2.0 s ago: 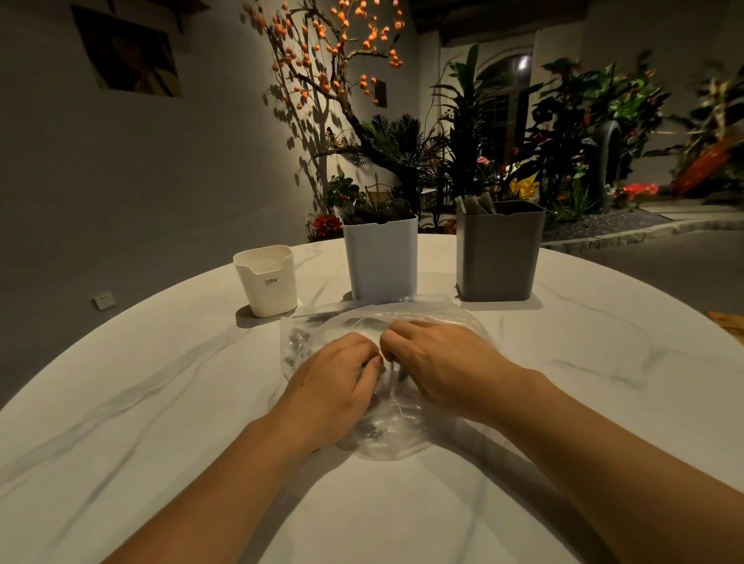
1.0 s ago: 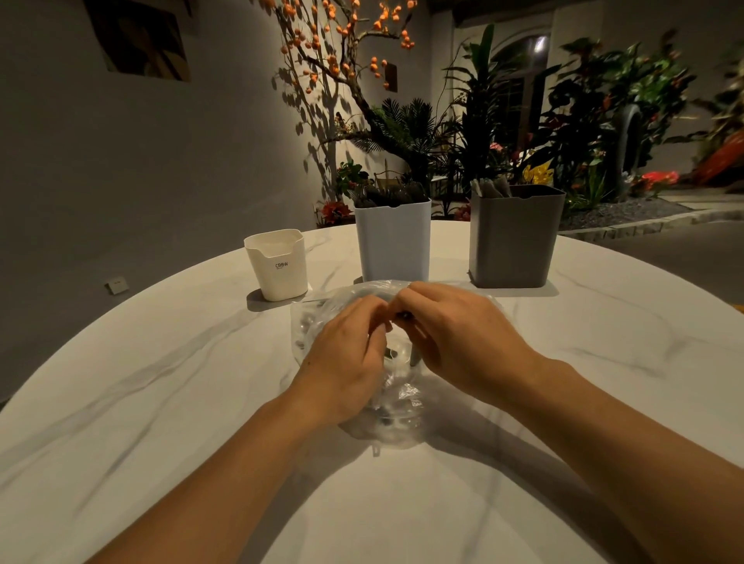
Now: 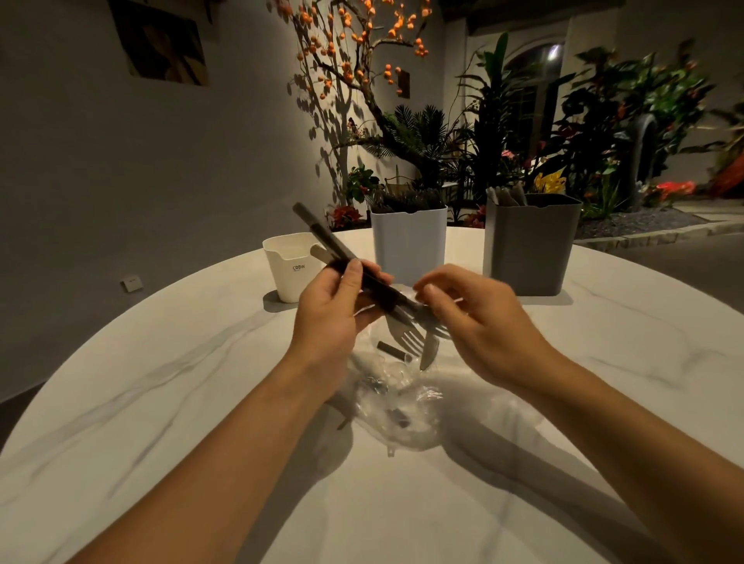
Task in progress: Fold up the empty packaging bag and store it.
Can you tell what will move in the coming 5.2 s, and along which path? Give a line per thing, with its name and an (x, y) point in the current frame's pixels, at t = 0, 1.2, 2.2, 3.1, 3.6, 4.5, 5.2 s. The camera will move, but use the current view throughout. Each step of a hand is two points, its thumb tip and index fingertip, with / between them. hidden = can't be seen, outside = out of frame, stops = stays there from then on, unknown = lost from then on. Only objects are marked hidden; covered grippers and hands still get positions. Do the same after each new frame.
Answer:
bunch of dark plastic forks: (372, 285) (378, 308) (405, 300) (398, 233) (401, 121) (397, 197) hidden
left hand: (354, 265)/(377, 270) (354, 285)/(375, 277) (384, 307)/(388, 261) (397, 207)/(420, 229) (404, 101)/(415, 105) (388, 194)/(398, 179) (411, 186)/(415, 198)
right hand: (427, 287)/(413, 291) (400, 317)/(387, 320) (429, 285)/(422, 314) (413, 202)/(403, 178) (418, 85)/(412, 58) (396, 187)/(392, 187) (421, 207)/(426, 219)

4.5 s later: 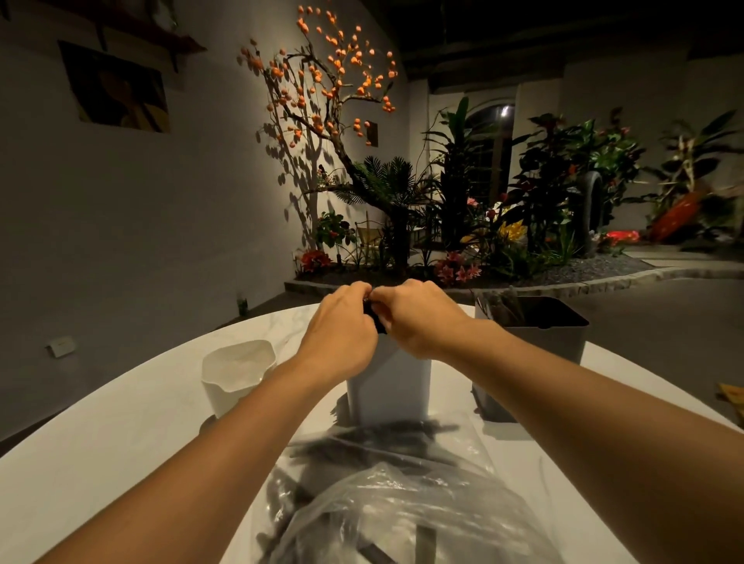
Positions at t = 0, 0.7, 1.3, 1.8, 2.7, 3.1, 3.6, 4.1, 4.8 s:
left hand: (362, 310)/(374, 287) (396, 348)/(402, 363) outside (359, 545)/(358, 515) outside/(364, 562) outside outside (352, 555)/(367, 553) outside/(386, 546)
right hand: (371, 302)/(367, 296) (412, 378)/(417, 389) outside/(405, 562) outside/(375, 532) outside/(403, 559) outside/(387, 549) outside/(381, 541) outside outside

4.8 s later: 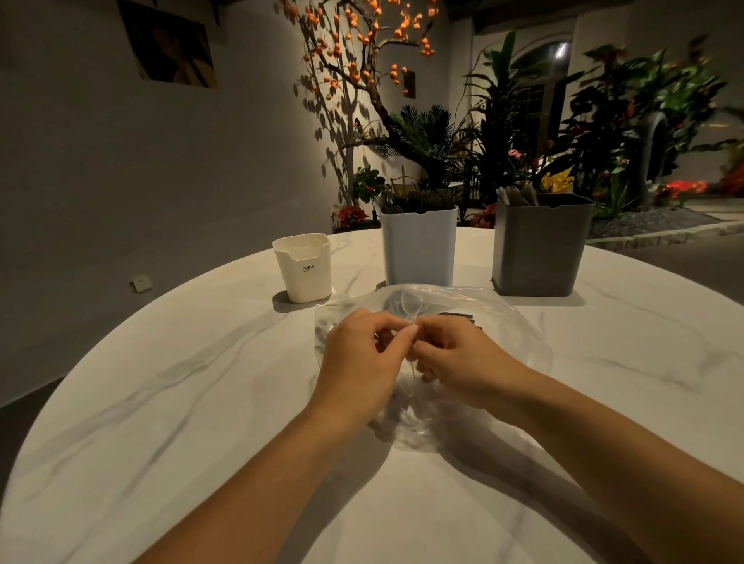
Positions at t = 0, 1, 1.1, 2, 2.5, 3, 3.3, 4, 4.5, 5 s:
bunch of clear plastic spoons: (412, 343) (400, 325) (399, 322) (414, 321) (410, 330) (395, 327) (413, 323) (402, 313) (355, 253) (288, 194)
left hand: (412, 321)/(413, 318) (351, 271)/(386, 271) (356, 278)/(380, 273) (416, 324)/(429, 329) (377, 292)/(403, 299) (373, 286)/(397, 305) (402, 297)/(423, 304) (369, 259)/(420, 294) (329, 200)/(379, 238) (253, 159)/(289, 185)
right hand: (401, 337)/(389, 339) (418, 297)/(405, 310) (419, 299)/(407, 311) (410, 314)/(402, 313) (416, 299)/(408, 301) (396, 314)/(406, 329) (398, 309)/(404, 330) (389, 307)/(382, 282) (347, 236)/(343, 223) (304, 184)/(292, 173)

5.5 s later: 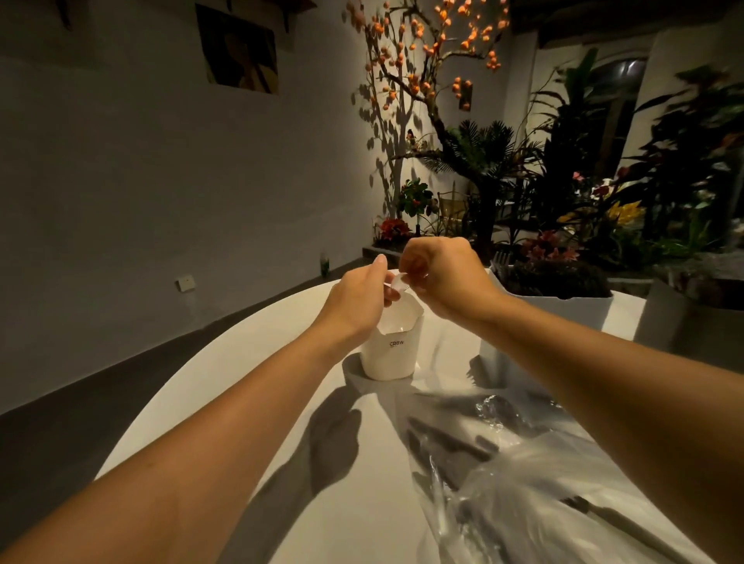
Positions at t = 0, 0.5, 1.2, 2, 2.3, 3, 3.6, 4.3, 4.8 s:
clear plastic bag: (558, 506) (558, 506) (558, 506) (550, 497) (552, 513) (578, 541) outside outside outside
bunch of clear plastic spoons: (396, 293) (393, 328) hidden hidden hidden hidden hidden hidden hidden
dark plastic knife: hidden hidden hidden (575, 514) (563, 530) outside outside (579, 510) (563, 513)
left hand: (381, 252)/(403, 281) (377, 270)/(397, 312) (471, 317)/(482, 350) outside/(580, 467) (527, 563)/(545, 501) (564, 549)/(580, 535) (544, 528)/(549, 528) (594, 499)/(571, 493) (555, 467)/(568, 488)
right hand: (406, 274)/(399, 269) (396, 323)/(397, 314) (488, 350)/(485, 352) outside/(551, 494) (559, 539)/(545, 502) outside/(585, 539) outside/(575, 533) outside/(590, 554) (662, 498)/(647, 486)

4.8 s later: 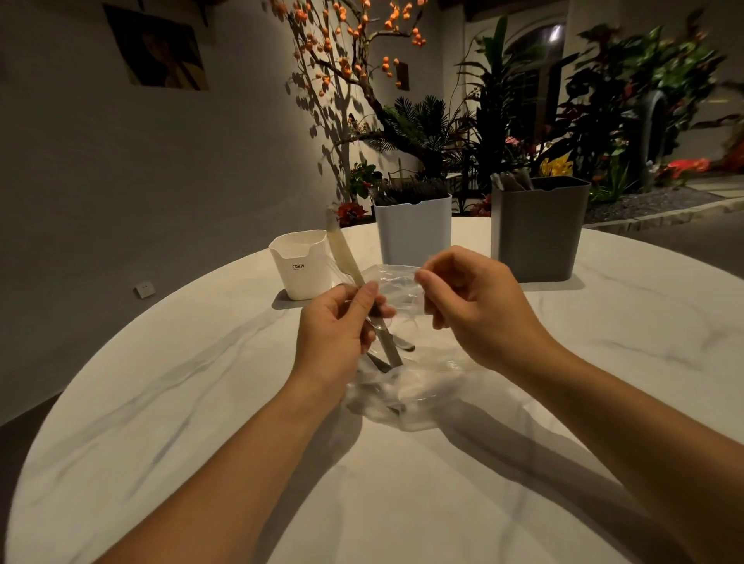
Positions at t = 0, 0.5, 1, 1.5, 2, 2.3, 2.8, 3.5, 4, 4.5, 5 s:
dark plastic knife: (365, 299) (377, 307) (379, 315) (386, 318) (404, 310) (410, 312) (416, 309) (413, 310) (413, 283) (474, 180) (545, 97)
pair of clear plastic spoons: (378, 291) (379, 289) (378, 341) (383, 345) (393, 322) (401, 329) (388, 307) (373, 283) (383, 257) (457, 178) (526, 119)
left hand: (368, 281)/(383, 297) (368, 293)/(386, 307) (371, 317)/(393, 310) (395, 326)/(421, 327) (403, 334)/(426, 308) (412, 341)/(428, 312) (394, 310)/(388, 298) (341, 254)/(354, 249) (374, 223)/(387, 229) (451, 131)/(462, 146) (524, 72)/(541, 80)
right hand: (417, 276)/(413, 275) (407, 291)/(410, 284) (400, 312)/(399, 310) (398, 315)/(397, 297) (397, 298)/(405, 284) (399, 303)/(394, 319) (415, 285)/(416, 294) (405, 290)/(433, 209) (413, 228)/(390, 186) (476, 119)/(475, 73) (551, 59)/(559, 5)

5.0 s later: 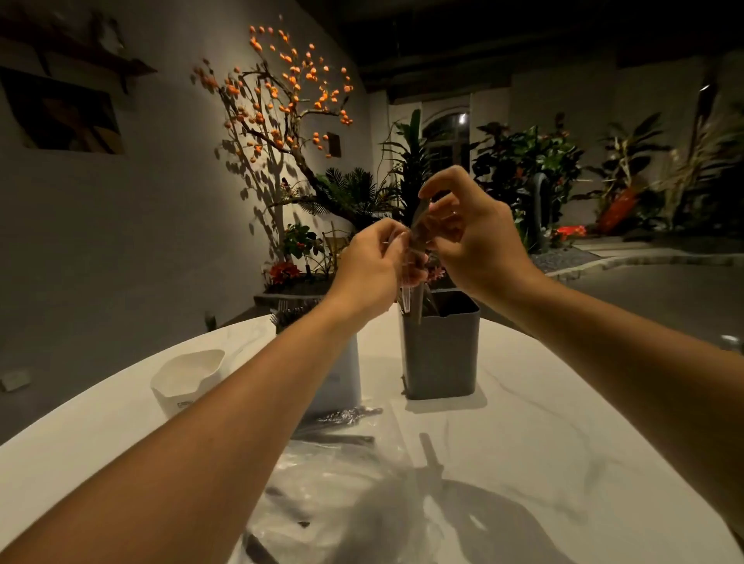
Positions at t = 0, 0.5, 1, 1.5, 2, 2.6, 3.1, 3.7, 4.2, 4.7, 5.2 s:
dark plastic knife: (418, 265) (427, 299) hidden hidden hidden hidden hidden hidden hidden hidden hidden
pair of clear plastic spoons: (407, 277) (407, 291) (361, 301) (250, 339) (175, 342) hidden hidden hidden hidden hidden hidden
dark plastic knife: (258, 549) (258, 549) (258, 549) (258, 549) (258, 549) (258, 549) (258, 549) (260, 551) (261, 554) (272, 536) (280, 505)
left hand: (401, 236)/(417, 245) (406, 259)/(416, 263) (360, 262)/(371, 260) (261, 309)/(275, 294) (151, 318)/(175, 327) (150, 341)/(167, 346) (210, 365)/(229, 375) (230, 472)/(262, 495) (213, 469)/(259, 476) (241, 500)/(267, 488) (263, 518)/(277, 485)
right hand: (421, 232)/(422, 191) (436, 291)/(425, 278) (368, 256)/(365, 255) (251, 304)/(246, 295) (180, 317)/(178, 315) (189, 372)/(185, 374) (219, 440)/(238, 467) outside/(263, 540) outside/(274, 543) (282, 554)/(290, 523) (259, 539)/(262, 459)

